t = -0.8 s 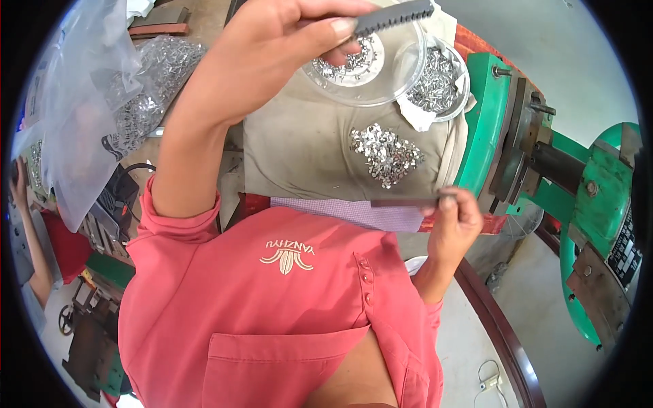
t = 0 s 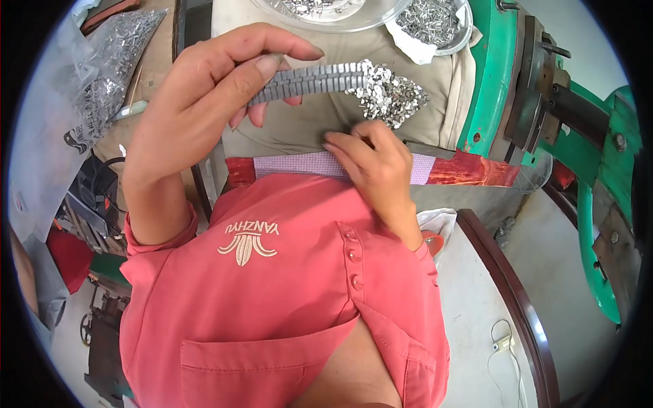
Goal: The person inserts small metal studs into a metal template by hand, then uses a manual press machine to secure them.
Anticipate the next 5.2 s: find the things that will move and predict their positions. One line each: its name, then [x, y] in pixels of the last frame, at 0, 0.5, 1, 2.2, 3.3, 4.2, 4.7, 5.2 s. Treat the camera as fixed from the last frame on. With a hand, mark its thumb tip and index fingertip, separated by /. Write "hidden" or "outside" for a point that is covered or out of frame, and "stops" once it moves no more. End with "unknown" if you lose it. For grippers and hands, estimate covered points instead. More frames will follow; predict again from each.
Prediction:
slotted silver metal template: [304, 81] [303, 113] [359, 128] [345, 153] stops
left hand: [269, 59]/[310, 53] [278, 94]/[303, 92] [349, 125]/[354, 110] [312, 152]/[297, 136] [320, 106]/[324, 95] [311, 111]/[312, 104] [316, 114]/[318, 105] [301, 114]/[302, 105]
right hand: [333, 148]/[336, 140] [385, 120]/[391, 118] [379, 135]/[389, 119] [384, 142]/[387, 133] [380, 126]/[384, 113] [360, 125]/[362, 115] [346, 120]/[350, 112] [334, 153]/[333, 144]

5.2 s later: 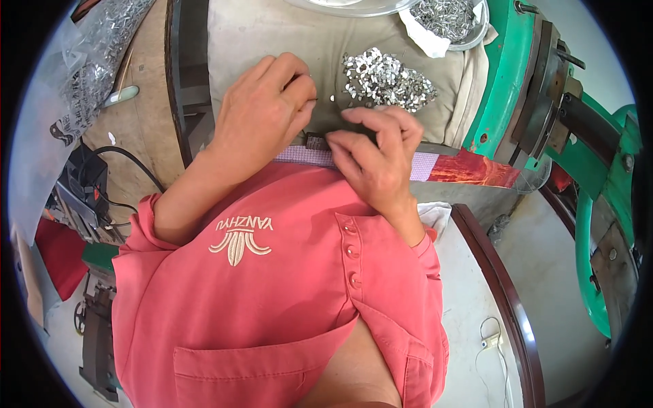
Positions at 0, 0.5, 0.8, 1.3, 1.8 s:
left hand: [301, 104]/[304, 95] [313, 102]/[314, 93] [313, 101]/[316, 91] [309, 101]/[312, 90] [303, 148]/[306, 143]
right hand: [334, 146]/[334, 137] [336, 109]/[339, 100] [347, 108]/[347, 102] [337, 149]/[337, 140] [340, 136]/[337, 131]

